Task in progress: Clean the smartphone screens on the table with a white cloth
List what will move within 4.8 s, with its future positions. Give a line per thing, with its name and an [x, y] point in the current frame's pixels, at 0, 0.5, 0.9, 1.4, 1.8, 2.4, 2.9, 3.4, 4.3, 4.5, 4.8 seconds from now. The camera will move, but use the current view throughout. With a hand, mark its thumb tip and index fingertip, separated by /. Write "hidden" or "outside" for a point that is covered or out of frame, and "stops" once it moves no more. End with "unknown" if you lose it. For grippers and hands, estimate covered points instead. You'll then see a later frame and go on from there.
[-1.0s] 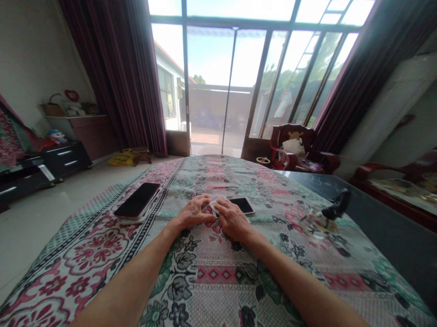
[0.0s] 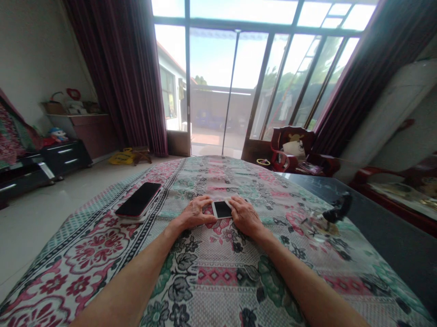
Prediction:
white smartphone: [225, 209] [233, 208] [229, 209] [237, 208] [228, 209] [224, 213] [224, 215] [222, 209] [226, 211] stops
small white cloth: [230, 202] [222, 204] [238, 200] [216, 206] [236, 200] [235, 204] [232, 203] [225, 205] [230, 201] [232, 200] [225, 205]
left hand: [215, 220]/[217, 205] [214, 220]/[216, 204] [215, 220]/[216, 204] [215, 220]/[215, 204] [217, 221]/[216, 201] [217, 229]/[213, 207] [215, 232]/[218, 208] [219, 224]/[216, 206] [217, 221]/[219, 209] stops
right hand: [232, 208]/[226, 201] [228, 213]/[222, 204] [242, 204]/[236, 198] [222, 214]/[214, 207] [239, 205]/[235, 198] [238, 213]/[234, 210] [238, 207]/[231, 202] [229, 210]/[223, 205] [234, 205]/[229, 201] [236, 205]/[230, 201] [228, 210]/[221, 206]

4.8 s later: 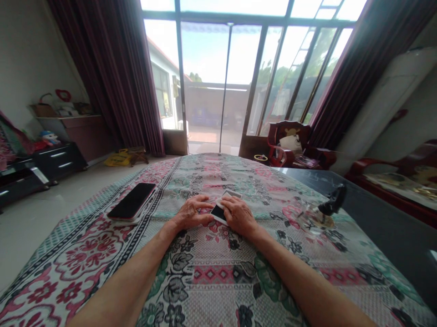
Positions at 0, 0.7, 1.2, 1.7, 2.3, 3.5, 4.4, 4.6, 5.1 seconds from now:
white smartphone: [222, 211] [222, 211] [225, 208] [223, 211] [228, 212] stops
small white cloth: [221, 203] [221, 202] [230, 197] [223, 200] [225, 198] [232, 196] [236, 196] stops
right hand: [224, 208]/[217, 203] [225, 207]/[218, 202] [234, 199]/[229, 196] [228, 205]/[220, 202] [232, 202]/[224, 198] [238, 198]/[231, 195] stops

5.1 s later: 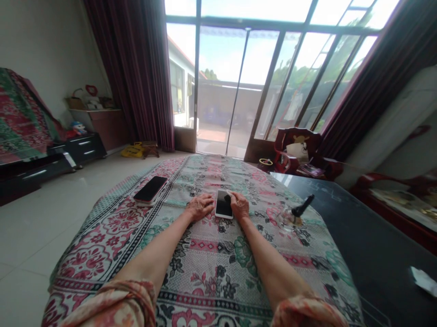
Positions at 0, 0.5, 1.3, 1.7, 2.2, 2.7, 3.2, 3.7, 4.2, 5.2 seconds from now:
small white cloth: [230, 194] [230, 193] [222, 192] [234, 180] [238, 186] [221, 191] hidden hidden hidden hidden
right hand: [233, 196]/[229, 193] [234, 195]/[231, 192] [225, 193]/[222, 195] [236, 182]/[233, 179] [241, 187]/[238, 184] [225, 192]/[221, 191] [239, 189]/[237, 188] [242, 188]/[240, 187] [237, 198]/[234, 197] [238, 200]/[233, 199]

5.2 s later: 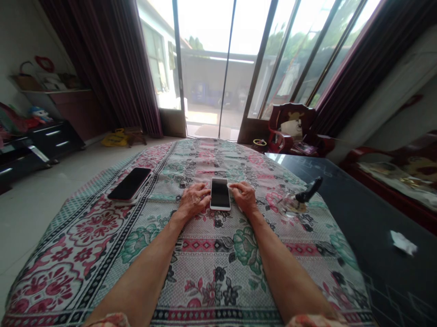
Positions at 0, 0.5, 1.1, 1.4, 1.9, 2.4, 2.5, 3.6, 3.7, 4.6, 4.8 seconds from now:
small white cloth: hidden [226, 191] [225, 195] [220, 194] [228, 190] [219, 196] [216, 198] [214, 196] [221, 187] [229, 179] [214, 183]
right hand: [235, 188]/[229, 188] [230, 193]/[225, 193] [230, 199]/[224, 199] [224, 199]/[218, 196] [233, 193]/[226, 191] [223, 202]/[216, 201] [218, 205]/[212, 205] [219, 199]/[211, 197] [224, 190]/[218, 187] [229, 180]/[226, 178] [216, 184]/[213, 183]

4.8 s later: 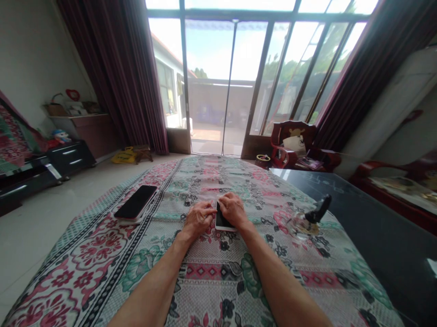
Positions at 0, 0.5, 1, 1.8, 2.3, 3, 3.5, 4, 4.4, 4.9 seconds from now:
small white cloth: [219, 201] [221, 199] [229, 198] [221, 195] [225, 195] [223, 195] [231, 197] [226, 201] [222, 203] [224, 205]
left hand: [211, 214]/[218, 212] [211, 214]/[218, 212] [211, 214]/[217, 212] [211, 214]/[217, 213] [212, 215]/[218, 214] [219, 233]/[218, 217] [219, 231]/[218, 217] stops
right hand: [221, 201]/[218, 200] [224, 206]/[220, 201] [231, 202]/[226, 198] [215, 206]/[212, 198] [225, 204]/[221, 196] [223, 205]/[217, 200] [233, 201]/[228, 196] [230, 209]/[223, 203] [224, 217]/[215, 210] [225, 219]/[217, 211]

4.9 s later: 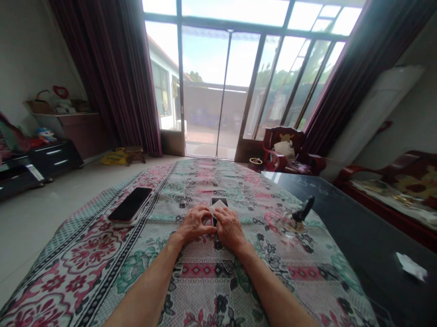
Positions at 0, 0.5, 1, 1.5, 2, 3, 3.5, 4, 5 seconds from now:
white smartphone: [219, 213] [219, 212] [219, 212] [220, 210] [220, 210] [219, 213] [220, 213] [212, 211] [212, 220]
small white cloth: [218, 206] [223, 205] [221, 213] [222, 217] [220, 211] [218, 195] [223, 204] [210, 211] [223, 208]
left hand: [215, 230]/[213, 218] [215, 229]/[214, 217] [215, 227]/[213, 218] [212, 227]/[212, 218] [210, 228]/[212, 216] [211, 229]/[214, 217] [213, 231]/[212, 216] [212, 226]/[201, 211] [209, 231]/[208, 212]
right hand: [219, 220]/[212, 213] [227, 214]/[220, 208] [222, 226]/[216, 217] [222, 236]/[214, 224] [219, 223]/[212, 216] [218, 204]/[213, 197] [228, 214]/[219, 206] [218, 218]/[210, 213] [224, 213]/[222, 208]

